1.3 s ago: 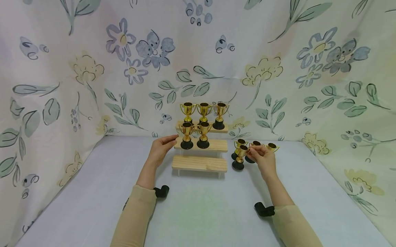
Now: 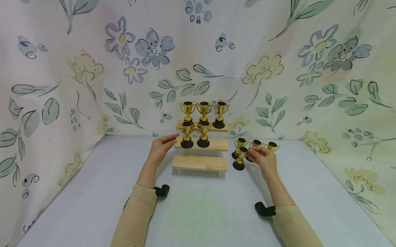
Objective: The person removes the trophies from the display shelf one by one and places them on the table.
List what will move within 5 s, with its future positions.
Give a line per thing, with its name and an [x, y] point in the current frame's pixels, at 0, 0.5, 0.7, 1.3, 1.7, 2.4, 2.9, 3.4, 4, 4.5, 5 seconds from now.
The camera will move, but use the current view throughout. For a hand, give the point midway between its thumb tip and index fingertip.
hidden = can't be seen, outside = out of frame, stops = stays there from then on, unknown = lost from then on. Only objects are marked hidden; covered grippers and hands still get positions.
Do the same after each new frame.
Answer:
small gold trophy with black base: [203, 134] [203, 134] [203, 134] [203, 134] [203, 134] [203, 134] [203, 134] [203, 134] [205, 135] [212, 134] [221, 135]
right hand: [250, 150] [251, 148] [251, 146] [250, 136] [231, 127] [208, 123] [203, 124] [203, 124] [205, 124] [212, 123] [223, 124]

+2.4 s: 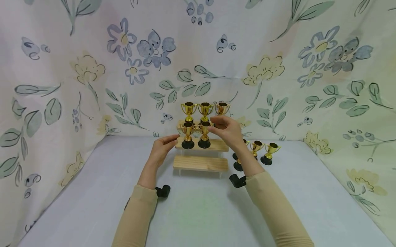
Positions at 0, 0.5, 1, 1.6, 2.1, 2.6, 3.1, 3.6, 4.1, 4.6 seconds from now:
small gold trophy with black base: [204, 135] [204, 135] [204, 135] [206, 135] [213, 135] [222, 135] [233, 136] [246, 137] [259, 138] [264, 143]
right hand: [209, 124] [204, 124] [204, 125] [206, 124] [214, 123] [224, 125] [237, 126] [251, 127] [265, 128] [270, 133]

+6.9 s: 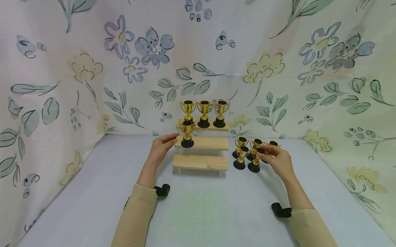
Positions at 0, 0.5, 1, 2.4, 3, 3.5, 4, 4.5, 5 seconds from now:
right hand: [260, 150] [260, 151] [260, 149] [232, 129] [206, 127] [191, 125] [187, 123] stops

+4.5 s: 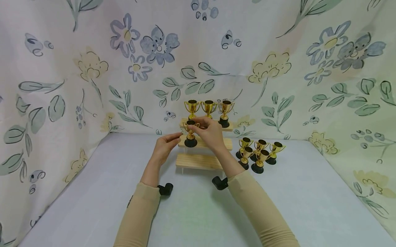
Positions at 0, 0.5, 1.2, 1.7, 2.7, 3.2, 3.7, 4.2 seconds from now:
small gold trophy with black base: [191, 134] [192, 134] [199, 134] [208, 135] [230, 135] [240, 134] [252, 136] [267, 137]
right hand: [190, 123] [191, 123] [200, 123] [209, 125] [234, 125] [245, 124] [259, 125] [274, 126]

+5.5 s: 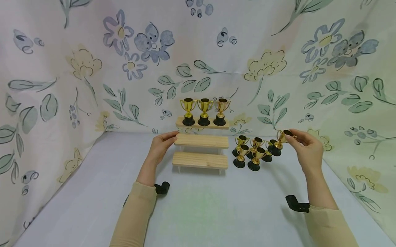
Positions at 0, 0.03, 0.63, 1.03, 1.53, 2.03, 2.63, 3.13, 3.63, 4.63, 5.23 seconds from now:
small gold trophy with black base: [280, 143] [279, 143] [278, 151] [275, 156] [273, 160] [275, 161] [275, 161] [274, 162] [278, 156] stops
right hand: [289, 133] [290, 133] [287, 141] [282, 146] [279, 150] [279, 152] [280, 153] [280, 152] [281, 139] [245, 111] [230, 101]

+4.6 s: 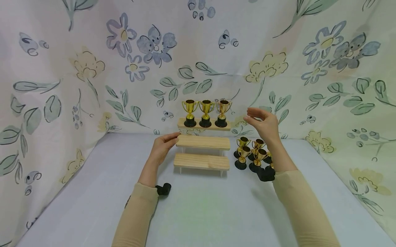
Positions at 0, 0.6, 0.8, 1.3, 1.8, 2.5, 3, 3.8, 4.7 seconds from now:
small gold trophy with black base: [222, 113] [222, 113] [222, 113] [222, 113] [222, 114] [227, 115] [236, 116] [247, 127] [250, 150]
right hand: [247, 113] [231, 102] [227, 101] [224, 101] [224, 101] [230, 102] [241, 104] [253, 115] [255, 140]

